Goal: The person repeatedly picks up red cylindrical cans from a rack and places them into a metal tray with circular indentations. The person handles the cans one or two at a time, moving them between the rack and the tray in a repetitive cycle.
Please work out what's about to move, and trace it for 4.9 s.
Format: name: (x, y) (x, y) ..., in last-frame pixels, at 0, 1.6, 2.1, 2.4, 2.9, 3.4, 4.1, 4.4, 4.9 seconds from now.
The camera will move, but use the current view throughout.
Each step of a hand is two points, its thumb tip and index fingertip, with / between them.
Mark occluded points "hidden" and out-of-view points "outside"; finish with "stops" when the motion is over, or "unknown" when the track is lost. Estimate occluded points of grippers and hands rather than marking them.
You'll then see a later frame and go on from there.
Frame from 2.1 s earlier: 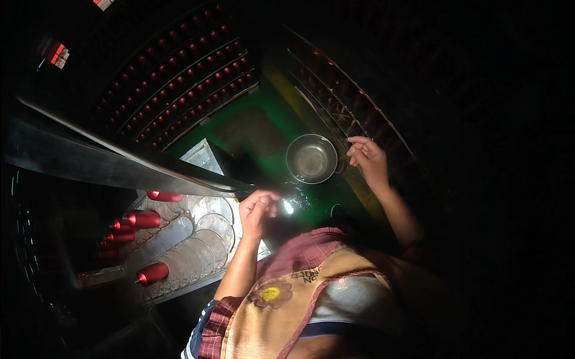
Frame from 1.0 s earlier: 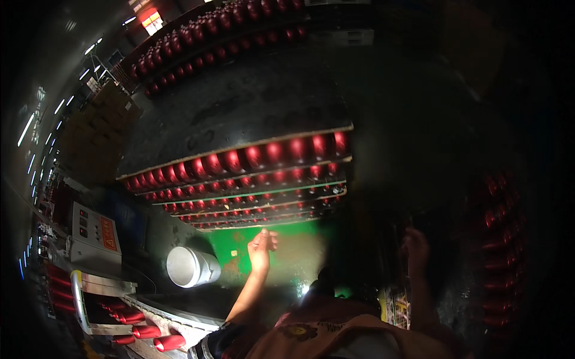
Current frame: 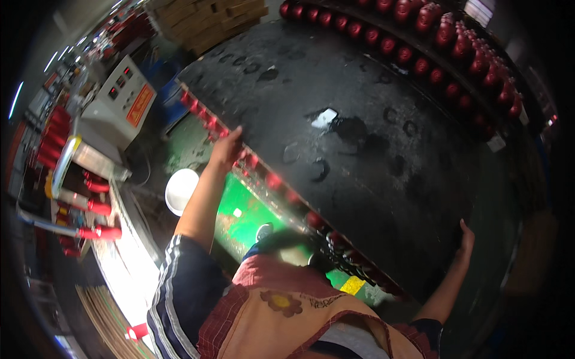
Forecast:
large black board: (332, 157) (232, 58) (240, 52) (245, 37) (238, 25) (242, 25) (242, 65) stops
left hand: (241, 129)/(245, 137) (161, 47)/(163, 52) (171, 37)/(175, 39) (185, 42)/(188, 43) (199, 52)/(201, 54) (203, 50)/(206, 52) (200, 84)/(201, 87) (220, 56)/(222, 56) (245, 98)/(250, 100)

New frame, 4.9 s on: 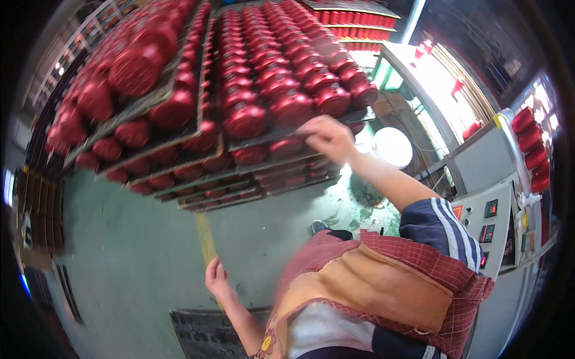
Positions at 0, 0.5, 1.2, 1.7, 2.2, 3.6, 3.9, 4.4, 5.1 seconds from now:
red round bottle: (331, 101) (347, 86) (407, 103) (415, 106) (414, 97) (447, 78) (456, 89) (480, 107) (480, 107)
red round bottle: (362, 94) (362, 87) (424, 132) (436, 129) (448, 114) (462, 123) (469, 135) (490, 144) hidden
left hand: (220, 266)/(216, 259) (328, 117)/(323, 89) (379, 102)/(386, 111) (396, 112)/(406, 120) (399, 103)/(407, 111) (440, 91)/(443, 91) (449, 103)/(451, 101) (466, 104)/(468, 109) (394, 48)/(391, 48)
right hand: (312, 140)/(303, 130) (366, 106)/(362, 83) (427, 140)/(416, 136) (431, 139)/(425, 133) (445, 126)/(436, 120) (455, 128)/(465, 137) (460, 139)/(471, 149) (457, 134)/(461, 145) (346, 18)/(338, 9)

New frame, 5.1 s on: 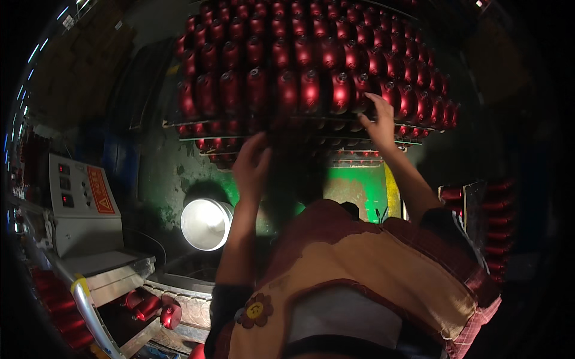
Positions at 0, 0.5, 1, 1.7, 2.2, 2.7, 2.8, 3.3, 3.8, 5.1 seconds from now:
red round bottle: (287, 92) (288, 79) (274, 89) (153, 246) (143, 264) (151, 294) (158, 321) outside outside (80, 277)
red round bottle: (341, 92) (336, 83) (347, 70) (165, 192) (154, 206) (150, 223) (140, 251) (150, 318) (135, 322) hidden
left hand: (268, 151)/(261, 135) (294, 107)/(292, 82) (277, 127)/(272, 105) (165, 263)/(162, 236) (164, 268)/(159, 245) (178, 282)/(170, 266) (188, 302)/(180, 289) (247, 324)/(233, 334) (230, 317)/(214, 321) (151, 170)/(141, 159)
right hand: (361, 116)/(368, 93) (324, 100)/(334, 70) (352, 88)/(353, 64) (174, 184)/(164, 199) (158, 190)/(153, 210) (146, 206)/(142, 210) (137, 237)/(128, 232) (158, 309)/(151, 318) (195, 330)/(182, 338) (199, 108)/(191, 93)

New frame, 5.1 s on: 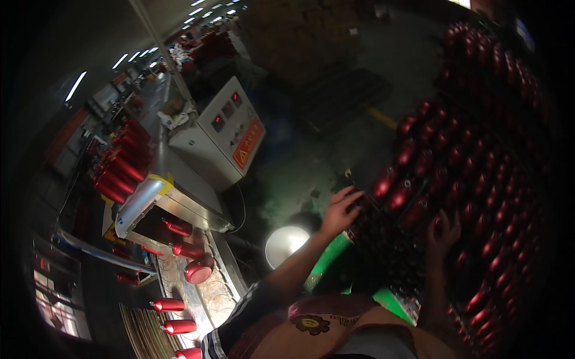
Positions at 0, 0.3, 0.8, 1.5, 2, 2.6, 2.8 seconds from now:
red round bottle: (385, 182) (385, 173) (350, 177) (251, 225) (244, 231) (215, 270) (197, 270)
red round bottle: (438, 227) (436, 223) (441, 243) (295, 204) (279, 205) (231, 222) (192, 236)
left hand: (343, 219)/(345, 202) (381, 195)/(393, 175) (350, 182)/(348, 164) (243, 224)/(258, 217) (238, 229)/(247, 222) (216, 276)/(203, 266) (208, 276)/(198, 264)
right hand: (428, 230)/(436, 214) (423, 231)/(435, 210) (447, 253)/(460, 231) (306, 197)/(287, 198) (287, 197)/(271, 199) (236, 215)/(232, 206) (200, 237)/(189, 232)

